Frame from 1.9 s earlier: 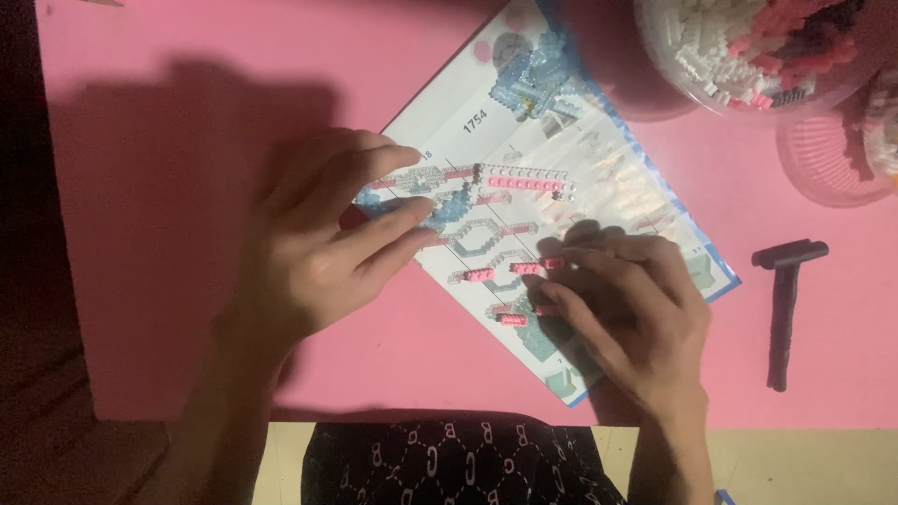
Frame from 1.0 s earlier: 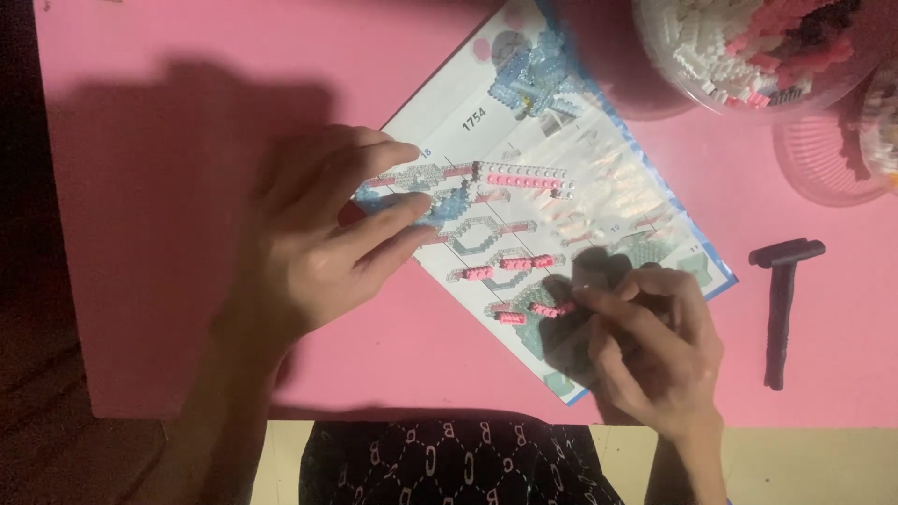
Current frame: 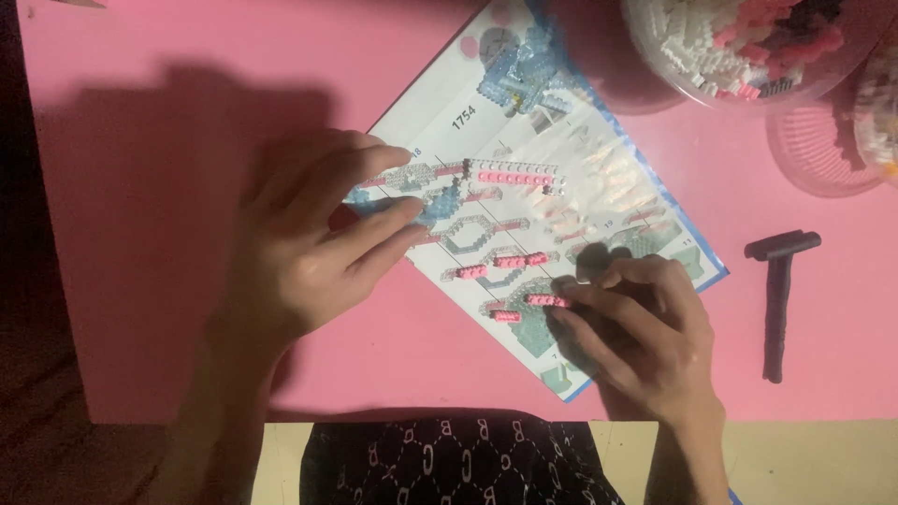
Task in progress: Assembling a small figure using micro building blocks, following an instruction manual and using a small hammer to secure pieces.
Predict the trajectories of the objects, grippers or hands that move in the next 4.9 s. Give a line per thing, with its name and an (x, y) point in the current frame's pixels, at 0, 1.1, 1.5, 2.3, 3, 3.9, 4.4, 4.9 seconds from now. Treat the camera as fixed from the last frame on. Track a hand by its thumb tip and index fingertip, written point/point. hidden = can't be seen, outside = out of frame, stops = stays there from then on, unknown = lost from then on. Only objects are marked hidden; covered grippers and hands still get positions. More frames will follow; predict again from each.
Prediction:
blue, white and pink block assembly: (464, 182) (477, 177) (479, 175) (486, 175) (494, 177) stops
left hand: (439, 213)/(406, 205) (477, 218)/(467, 152) (472, 209)/(463, 157) (464, 195)/(474, 157) (463, 201)/(481, 159) (468, 194)/(498, 182) (485, 218)/(500, 166) (460, 184)/(457, 161)
right hand: (563, 311)/(573, 287) (534, 198)/(553, 151) (536, 196)/(551, 154) (548, 193)/(538, 159) (549, 199)/(544, 166) outside outside (778, 330)/(770, 311)

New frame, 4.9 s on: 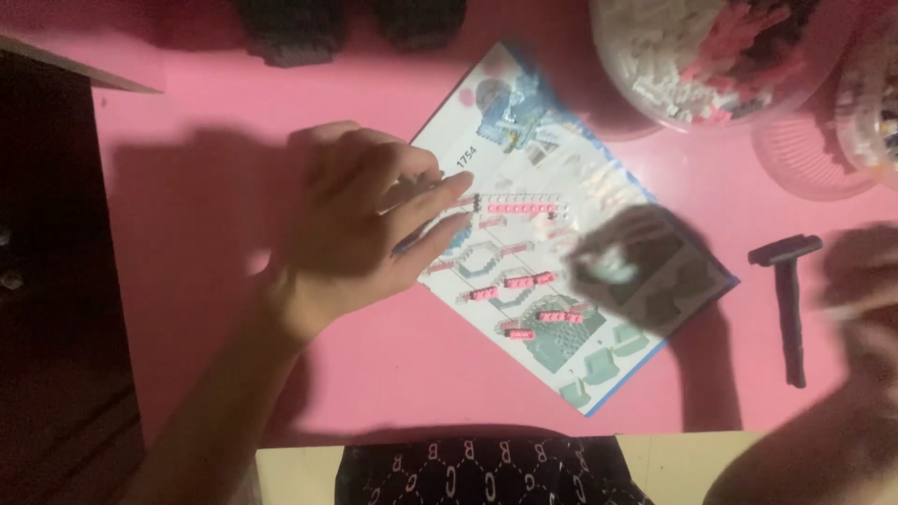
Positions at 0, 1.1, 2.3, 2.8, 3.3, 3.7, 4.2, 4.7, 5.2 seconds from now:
blue, white and pink block assembly: (484, 208) hidden (482, 206) (480, 202) (473, 201) (473, 199) (475, 205) (401, 264) (401, 296)
tiny white brick: (836, 313) hidden (696, 252) (696, 249) (694, 247) (689, 251) (700, 249) (698, 250) (689, 249)
left hand: (468, 206)/(462, 187) (538, 181)/(515, 189) (479, 234)/(443, 211) (464, 209)/(438, 238) (455, 206)/(435, 241) (454, 202)/(435, 239) (455, 207)/(435, 242) (375, 250)/(357, 266) (338, 281)/(328, 312)
right hand: (789, 324)/(778, 306) (530, 211)/(525, 203) (684, 256)/(703, 255) (688, 252)/(701, 253) (683, 249)/(698, 248) (674, 252)/(705, 255) (679, 254)/(711, 249) (687, 253)/(700, 250) (682, 253)/(694, 252)

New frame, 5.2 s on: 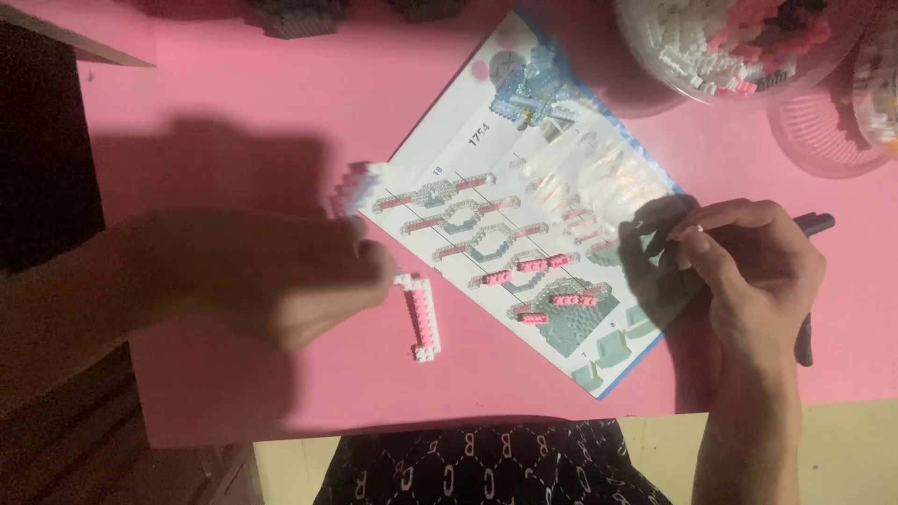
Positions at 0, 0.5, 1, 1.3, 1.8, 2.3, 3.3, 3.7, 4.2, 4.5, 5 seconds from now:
blue, white and pink block assembly: (404, 282) (447, 284) (428, 243) (404, 237) (398, 229) (393, 233) (394, 238) (400, 235) (401, 244) (398, 260) (444, 306)
tiny white brick: (696, 229) (673, 239) (594, 239) (540, 239) (438, 239) (418, 245) hidden hidden hidden hidden hidden
left hand: (339, 266)/(328, 300) (368, 210)/(328, 249) (450, 286)/(408, 244) (395, 249)/(383, 249) (384, 234)/(378, 230) (379, 234)/(373, 232) (371, 235)/(373, 236) (375, 235)/(373, 236) (386, 265)/(360, 271) (390, 304)/(377, 299) (489, 421)/(418, 352)
right hand: (688, 233)/(700, 232) (665, 251)/(673, 237) (493, 260)/(477, 228) (452, 252)/(449, 229) (443, 254)/(435, 230) (427, 248)/(430, 240) (411, 251)/(407, 243) (430, 267)/(433, 263) (579, 239)/(572, 255) (467, 369)/(451, 324) (481, 350)/(458, 339)

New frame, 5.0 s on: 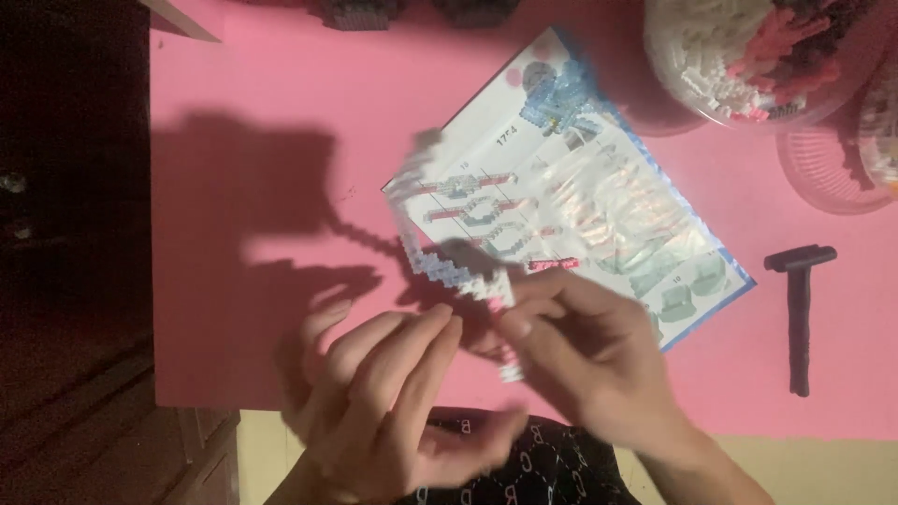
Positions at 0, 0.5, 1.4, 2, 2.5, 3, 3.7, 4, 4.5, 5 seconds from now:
blue, white and pink block assembly: (477, 286) (519, 312) (528, 236) (540, 183) (548, 183) (535, 190) (544, 190) stops
left hand: (512, 394)/(451, 324) (422, 279)/(431, 283) (444, 240)/(455, 263) (498, 196)/(446, 191) (511, 275)/(540, 204) (508, 277)/(536, 213) (500, 237)/(515, 174) (501, 200)/(503, 153) (501, 204)/(489, 173) (501, 216)/(488, 201)
right hand: (507, 331)/(486, 319) (585, 306)/(557, 306) (604, 267)/(609, 219) (602, 194)/(605, 166) (601, 194)/(593, 163) (572, 186)/(551, 164) (582, 178)/(541, 172) (585, 179)/(543, 165) (570, 234)/(563, 233) (567, 233)/(555, 202)

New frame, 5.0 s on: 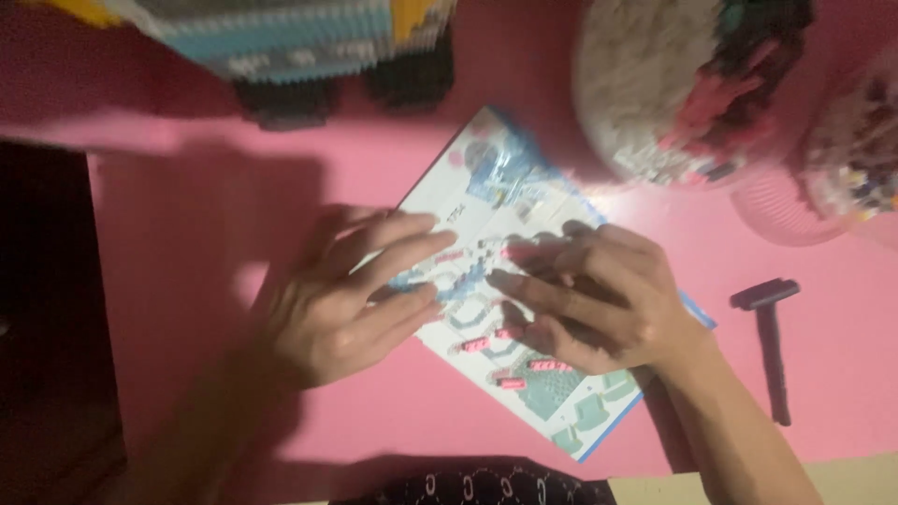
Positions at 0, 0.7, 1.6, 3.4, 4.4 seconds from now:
left hand: (451, 300)/(435, 287) (462, 311)/(440, 307) (523, 15)/outside (528, 33)/outside (441, 232)/(509, 187)
right hand: (518, 311)/(502, 282) (730, 77)/(732, 58) (659, 21)/outside outside (598, 329)/(595, 266)

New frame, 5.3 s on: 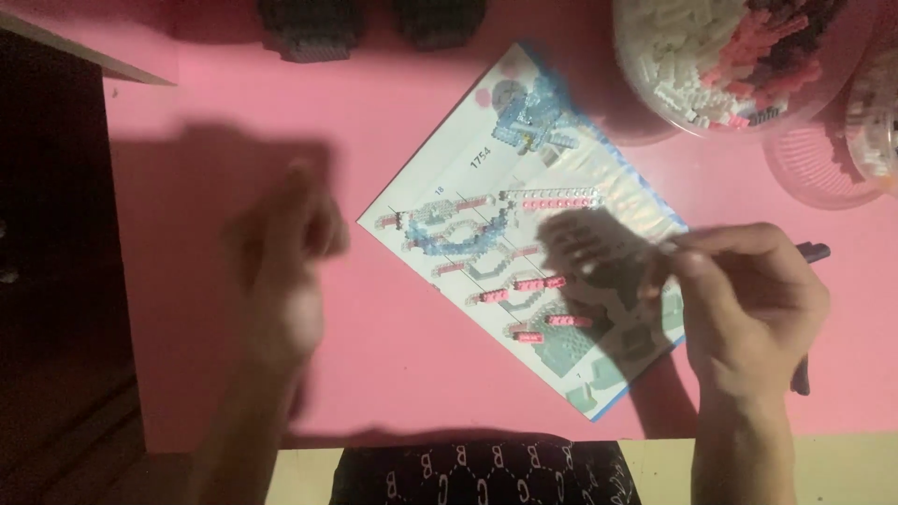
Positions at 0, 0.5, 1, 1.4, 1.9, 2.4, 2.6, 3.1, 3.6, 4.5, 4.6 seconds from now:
small white brick: (668, 248) (578, 182) (533, 196) (501, 165) (469, 192) hidden hidden hidden (492, 200) (498, 199) hidden
left hand: (301, 178)/(290, 256) (327, 131)/(367, 177) (533, 215)/(525, 171) (495, 179)/(511, 149) (466, 198)/(470, 172) (470, 179)/(481, 174) (478, 182)/(487, 177) (481, 201)/(487, 178) (485, 212)/(489, 176) (483, 204)/(491, 201) (481, 207)/(485, 209)
right hand: (678, 254)/(682, 253) (582, 193)/(584, 174) (542, 212)/(554, 196) (531, 173)/(526, 160) (544, 209)/(543, 186) (539, 216)/(540, 178) (550, 210)/(551, 179) (552, 214)/(554, 185) (536, 221)/(541, 185) stops

